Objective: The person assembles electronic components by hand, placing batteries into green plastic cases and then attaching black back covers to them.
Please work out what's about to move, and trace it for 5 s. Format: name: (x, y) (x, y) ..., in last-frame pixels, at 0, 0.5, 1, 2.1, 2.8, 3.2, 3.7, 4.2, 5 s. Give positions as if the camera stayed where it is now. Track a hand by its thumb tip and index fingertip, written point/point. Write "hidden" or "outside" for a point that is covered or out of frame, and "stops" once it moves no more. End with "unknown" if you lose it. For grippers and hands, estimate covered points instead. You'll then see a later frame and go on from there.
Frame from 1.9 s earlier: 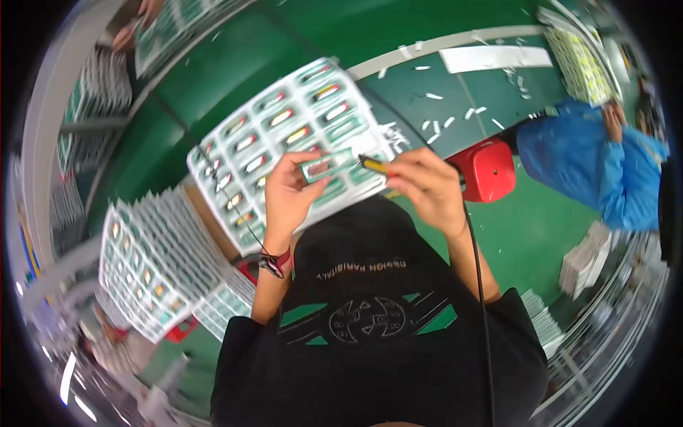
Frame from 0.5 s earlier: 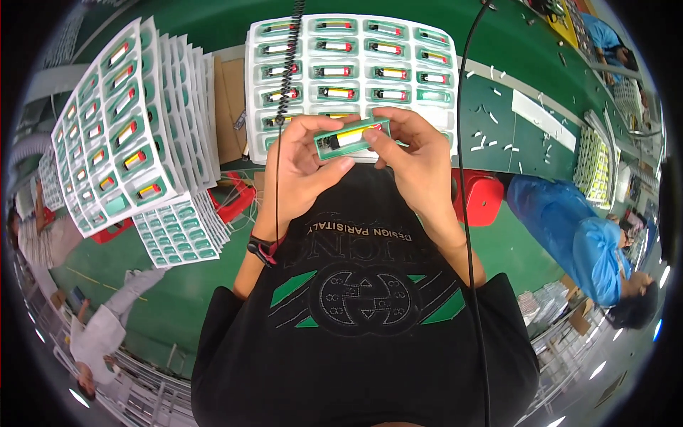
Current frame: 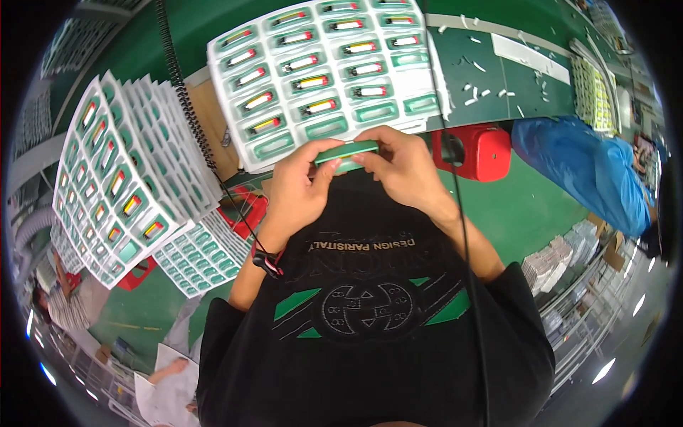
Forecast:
green plastic case: (346, 153) (383, 163) (391, 143) (418, 82) stops
battery assembly with red cap: (347, 158) (384, 168) hidden (418, 82) stops
battery assembly with red cap: hidden hidden hidden (201, 139) (447, 89) (495, 79) (513, 105) (489, 90) (453, 107)
left hand: (337, 159)/(341, 143) (380, 170)/(380, 156) (394, 149)/(390, 137) (210, 139)/(203, 136) (438, 105)/(413, 82) (490, 111)/(483, 81) (480, 110)/(490, 82) (461, 99)/(471, 80) (211, 141)/(213, 145)
right hand: (356, 156)/(360, 143) (397, 164)/(391, 150) (410, 146)/(407, 132) (403, 135)/(402, 120) (459, 102)/(459, 70) (502, 88)/(483, 68) (518, 99)/(495, 103) (508, 100)/(487, 77) (476, 101)/(457, 97)

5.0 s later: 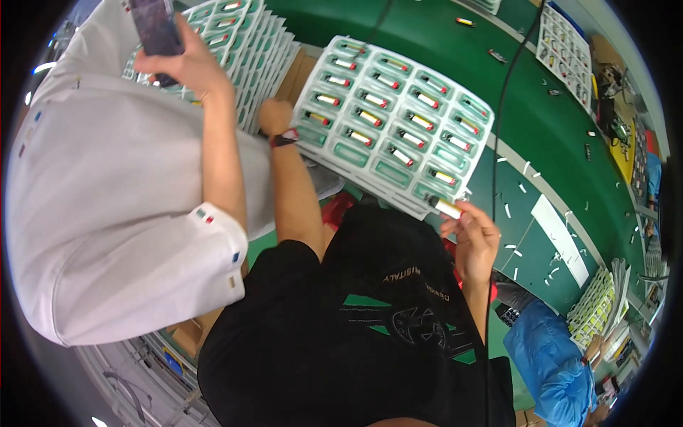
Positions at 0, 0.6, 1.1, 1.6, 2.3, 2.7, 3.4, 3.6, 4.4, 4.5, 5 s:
green plastic case: (311, 136) (311, 136) (311, 136) (319, 137) (473, 194) (492, 206) (496, 202) (501, 204) (465, 213) (459, 207) (420, 204)
battery assembly with red cap: (445, 207) (439, 203) (448, 200) (439, 200) (484, 179) (512, 227) (483, 198) (476, 193) hidden hidden hidden
left hand: (286, 95)/(285, 99) (206, 76)/(207, 75) (296, 99)/(300, 96) (315, 135)/(323, 132) (426, 178)/(434, 150) (442, 205)/(455, 175) (446, 198)/(455, 173) (443, 197)/(450, 171) (425, 200)/(433, 190) (422, 201)/(430, 190) (404, 201)/(410, 194)
right hand: (466, 216)/(455, 203) (451, 216)/(444, 203) (460, 213)/(453, 200) (457, 210)/(447, 197) (489, 203)/(489, 179) (516, 233)/(518, 217) (479, 206)/(504, 194) (482, 194)/(505, 190) (438, 211)/(440, 198) (436, 210)/(438, 198) (410, 207)/(412, 199)

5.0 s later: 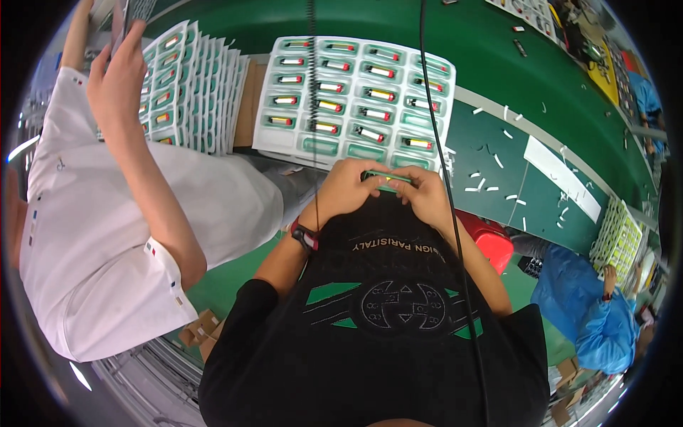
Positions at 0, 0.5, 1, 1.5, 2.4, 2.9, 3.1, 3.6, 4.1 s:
green plastic case: (387, 179) (273, 151) (273, 157) (274, 145) (283, 144) stops
green plastic case: (319, 146) (319, 146) (319, 146) (319, 146) (319, 149) (372, 169) (380, 173) (388, 168) (376, 156)
battery assembly with red cap: outside outside outside (426, 19) (423, 158) (514, 161) (568, 178) (551, 225) (562, 241)
left hand: (380, 181)/(385, 172) (266, 151)/(269, 142) (264, 155)/(269, 147) (265, 147)/(270, 138) (321, 148)/(327, 135) (403, 173)/(406, 157) (411, 175)/(408, 155) (412, 172)/(436, 149) (397, 166)/(414, 148)
right hand: (389, 185)/(390, 176) (367, 101)/(367, 87) (355, 6)/(344, 0) (426, 23)/(427, 17) (379, 181)/(365, 154) (429, 185)/(440, 149) (442, 177)/(441, 153) (447, 201)/(456, 176) (450, 202)/(469, 168)

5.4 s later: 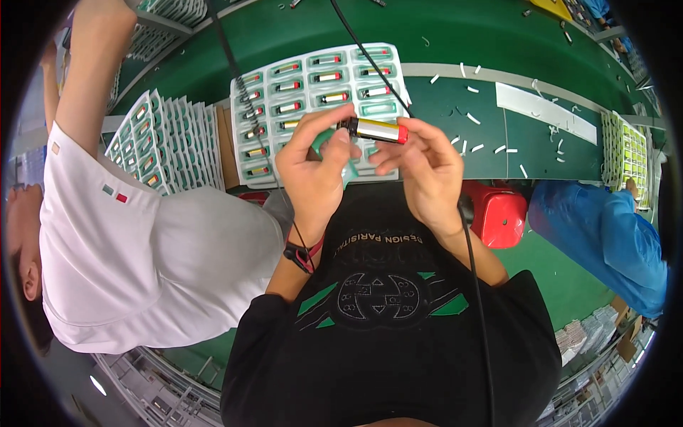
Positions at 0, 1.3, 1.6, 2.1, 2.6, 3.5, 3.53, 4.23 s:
green plastic case: (333, 153) (365, 145) (371, 140) (377, 162) (375, 185) (298, 161) (294, 161) (299, 165)
battery assembly with red cap: (376, 130) (362, 141) (373, 137) hidden hidden (298, 156) (294, 156) (298, 162)
battery assembly with red cap: hidden hidden hidden hidden hidden (323, 2) (323, 2) (326, 16)
left hand: (348, 138)/(347, 110) (365, 162)/(329, 148) (364, 156)/(360, 131) (369, 166)/(375, 154) (373, 193)/(375, 165) (292, 168)/(293, 159) (287, 169)/(288, 159) (287, 167)/(288, 164)
right hand: (412, 140)/(398, 126) (378, 144)/(400, 121) (379, 142)/(390, 119) (383, 165)/(385, 151) (392, 191)/(380, 173) (318, 133)/(320, 122) (316, 116)/(318, 105) (331, 19)/(332, 19)

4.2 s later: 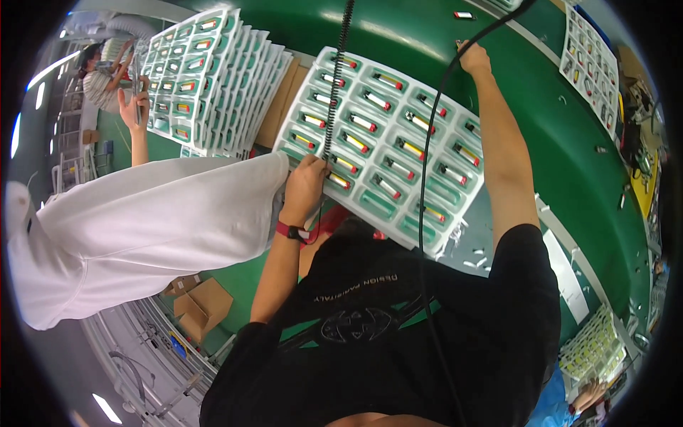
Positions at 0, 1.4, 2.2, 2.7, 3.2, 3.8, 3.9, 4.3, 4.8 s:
green plastic case: (377, 205) hidden hidden hidden (382, 204) (377, 201) (384, 199) (391, 252) (401, 272)
battery assembly with red cap: (338, 180) hidden hidden hidden (336, 203) stops
battery assembly with red cap: (461, 47) (403, 365) (415, 333) (421, 309) (445, 325) (442, 308) (439, 306) (414, 313) (396, 301)
left hand: (325, 170)/(328, 167) (389, 285)/(406, 278) (381, 251)/(392, 245) (385, 246)/(397, 234) (379, 210)/(391, 203) (373, 208)/(385, 199) (372, 212)/(384, 199) (364, 262)/(372, 238) (377, 278)/(388, 261)
right hand: (463, 52)/(464, 51) (417, 304)/(403, 294) (438, 299)/(438, 266) (452, 283)/(447, 261) (454, 292)/(459, 276) (444, 271)/(454, 254) (449, 277)/(458, 261) (429, 297)/(455, 281) (415, 284)/(439, 272)

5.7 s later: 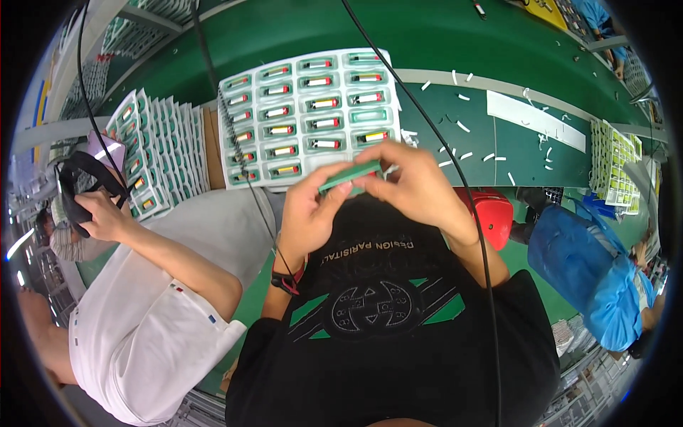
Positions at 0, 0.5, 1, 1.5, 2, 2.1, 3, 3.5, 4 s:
green plastic case: (351, 177) (359, 190) (348, 177) (321, 170) (328, 173) (324, 171) hidden hidden hidden
green plastic case: (373, 160) (373, 160) (373, 160) (373, 160) (373, 160) (373, 160) (343, 147) (315, 153) (334, 199)
battery assembly with red cap: (480, 10) (480, 10) (480, 10) (480, 10) (463, 11) (448, 20) (465, 24) hidden (562, 261)
left hand: (348, 184)/(350, 165) (355, 194)/(363, 182) (348, 183)/(351, 171) (316, 171)/(316, 162) (318, 175)/(316, 164) (322, 174)/(318, 163) (344, 153)/(347, 141) (369, 147)/(367, 105) (380, 168)/(375, 156)
right hand: (365, 181)/(363, 160) (366, 192)/(363, 181) (362, 179)/(358, 169) (434, 46)/(434, 36) (462, 21)/(463, 17) (456, 30)/(457, 26) (352, 179)/(349, 180) (409, 163)/(392, 124) (405, 148)/(392, 133)

